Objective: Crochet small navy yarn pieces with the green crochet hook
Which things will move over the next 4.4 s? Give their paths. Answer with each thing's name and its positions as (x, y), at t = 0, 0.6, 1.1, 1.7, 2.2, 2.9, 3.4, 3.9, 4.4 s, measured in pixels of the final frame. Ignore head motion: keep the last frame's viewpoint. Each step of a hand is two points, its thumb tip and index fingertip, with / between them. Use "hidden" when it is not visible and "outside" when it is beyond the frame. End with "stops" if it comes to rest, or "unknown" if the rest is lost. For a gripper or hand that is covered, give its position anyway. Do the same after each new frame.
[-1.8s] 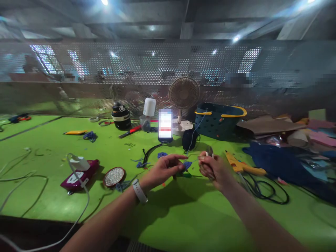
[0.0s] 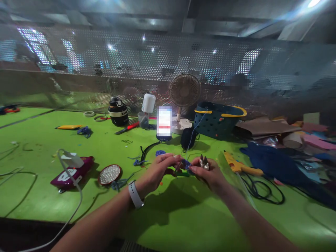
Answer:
small blue crocheted yarn piece: (185, 165) (188, 167) (190, 167) (193, 169) (193, 167) (192, 165) (183, 164) (189, 169) (186, 160)
white thread snips: (204, 163) (203, 163) (206, 163) (208, 163) (212, 162) (211, 162) (201, 166) (201, 157) (207, 151)
left hand: (180, 155)/(184, 162) (186, 160)/(182, 167) (186, 161)/(183, 167) (189, 166)/(186, 168) (187, 164)/(185, 169) (186, 164)/(183, 163) (185, 162)/(184, 152) (189, 170)/(186, 149) (185, 162)/(184, 154)
right hand: (189, 168)/(190, 171) (189, 166)/(189, 169) (191, 166)/(192, 169) (193, 166)/(194, 170) (195, 165)/(196, 168) (192, 163)/(193, 166) (188, 165)/(187, 165) (187, 157)/(196, 167) (189, 158)/(193, 163)

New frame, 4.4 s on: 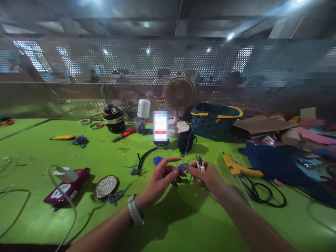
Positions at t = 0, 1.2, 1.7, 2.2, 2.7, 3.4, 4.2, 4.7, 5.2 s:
small blue crocheted yarn piece: (182, 168) (169, 164) (167, 159) (167, 159) (166, 159) (168, 161) (173, 162) (171, 164) (172, 166)
green crochet hook: (184, 181) (184, 181) (188, 178) (193, 175) (183, 171) (189, 163) (185, 177) (187, 175) (198, 172)
left hand: (182, 170)/(181, 161) (170, 161)/(169, 155) (168, 155)/(165, 151) (167, 153)/(165, 151) (166, 153)/(165, 152) (169, 156)/(167, 155) (173, 158)/(172, 155) (170, 160)/(170, 157) (170, 162)/(170, 159)
right hand: (185, 166)/(190, 170) (195, 163)/(196, 166) unknown

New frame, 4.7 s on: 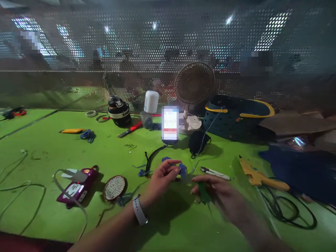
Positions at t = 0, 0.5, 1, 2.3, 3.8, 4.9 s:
small blue crocheted yarn piece: (183, 172) (184, 174) (185, 175) (185, 175) (186, 178) (187, 177)
green crochet hook: (203, 192) (216, 188) (214, 187) (214, 185) (207, 190) (208, 191)
right hand: (207, 182)/(194, 182) (204, 185)/(199, 181) (203, 183)/(200, 178) (205, 183)/(201, 178) (201, 189)/(196, 183) (202, 189)/(195, 183)

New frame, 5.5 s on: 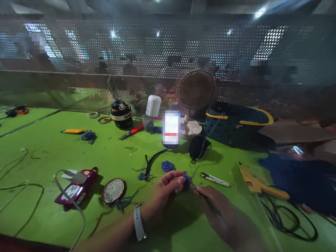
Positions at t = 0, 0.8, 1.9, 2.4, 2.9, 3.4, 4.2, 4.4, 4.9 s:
small blue crocheted yarn piece: (187, 183) (185, 186) hidden (180, 186) (185, 183) (181, 182) (179, 177) stops
green crochet hook: (206, 200) (199, 195) (188, 215) (191, 201) (199, 201) (201, 196) (196, 192) (198, 194) (202, 199)
left hand: (185, 179)/(185, 173) (187, 180)/(184, 183) (195, 195)/(189, 199) (185, 179)/(180, 184) (186, 178)/(183, 183) (187, 182)/(186, 181) (182, 177)/(183, 170) (182, 174)/(183, 171) (181, 171)/(180, 176)
right hand: (199, 199)/(193, 190) (186, 200)/(187, 176) (191, 180)/(192, 186) (194, 204)/(182, 198) (195, 196)/(190, 192) (202, 193)/(196, 191) (200, 196)/(193, 195) (201, 196)/(195, 192) (201, 199)/(194, 194)

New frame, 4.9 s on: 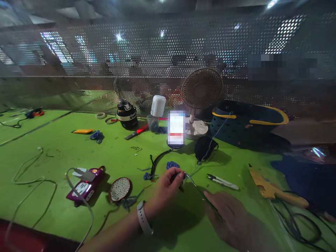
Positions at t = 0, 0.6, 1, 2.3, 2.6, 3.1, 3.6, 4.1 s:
small blue crocheted yarn piece: (184, 176) (187, 180) (187, 179) (194, 186) (192, 182) (196, 167) (196, 162) (198, 170)
green crochet hook: (209, 202) (217, 191) (213, 212) (222, 186) (211, 188) (220, 173) (222, 168) (218, 172)
left hand: (187, 172)/(185, 177) (188, 176)/(185, 183) (190, 176)/(187, 179) (194, 183)/(191, 172) (192, 181)/(187, 172) (195, 171)/(193, 162) (188, 156)/(194, 160) (195, 171)/(195, 165)
right hand: (208, 202)/(201, 196) (217, 190)/(215, 194) (215, 204)/(213, 206) (201, 180)/(204, 185) (191, 188)/(194, 187) (199, 171)/(202, 171) (200, 166)/(203, 165) (200, 172)/(203, 172)

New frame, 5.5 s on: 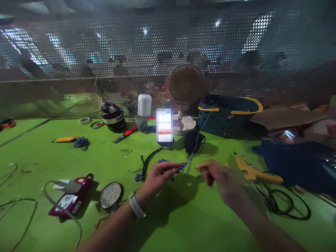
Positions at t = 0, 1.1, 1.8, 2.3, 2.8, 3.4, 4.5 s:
small blue crocheted yarn piece: (181, 167) (181, 171) (183, 176) (183, 176) (183, 175) (182, 179) (183, 179)
left hand: (180, 169)/(182, 165) (180, 177)/(181, 170) (182, 182)/(183, 174) (181, 181)/(183, 173) (181, 181)/(183, 174) (183, 182)/(185, 176) (183, 186)/(185, 176)
right hand: (195, 172)/(192, 181) (210, 155)/(203, 164) (205, 155)/(201, 165) (206, 155)/(201, 165) (206, 155)/(202, 165) (204, 158)/(199, 168) (206, 154)/(201, 165)

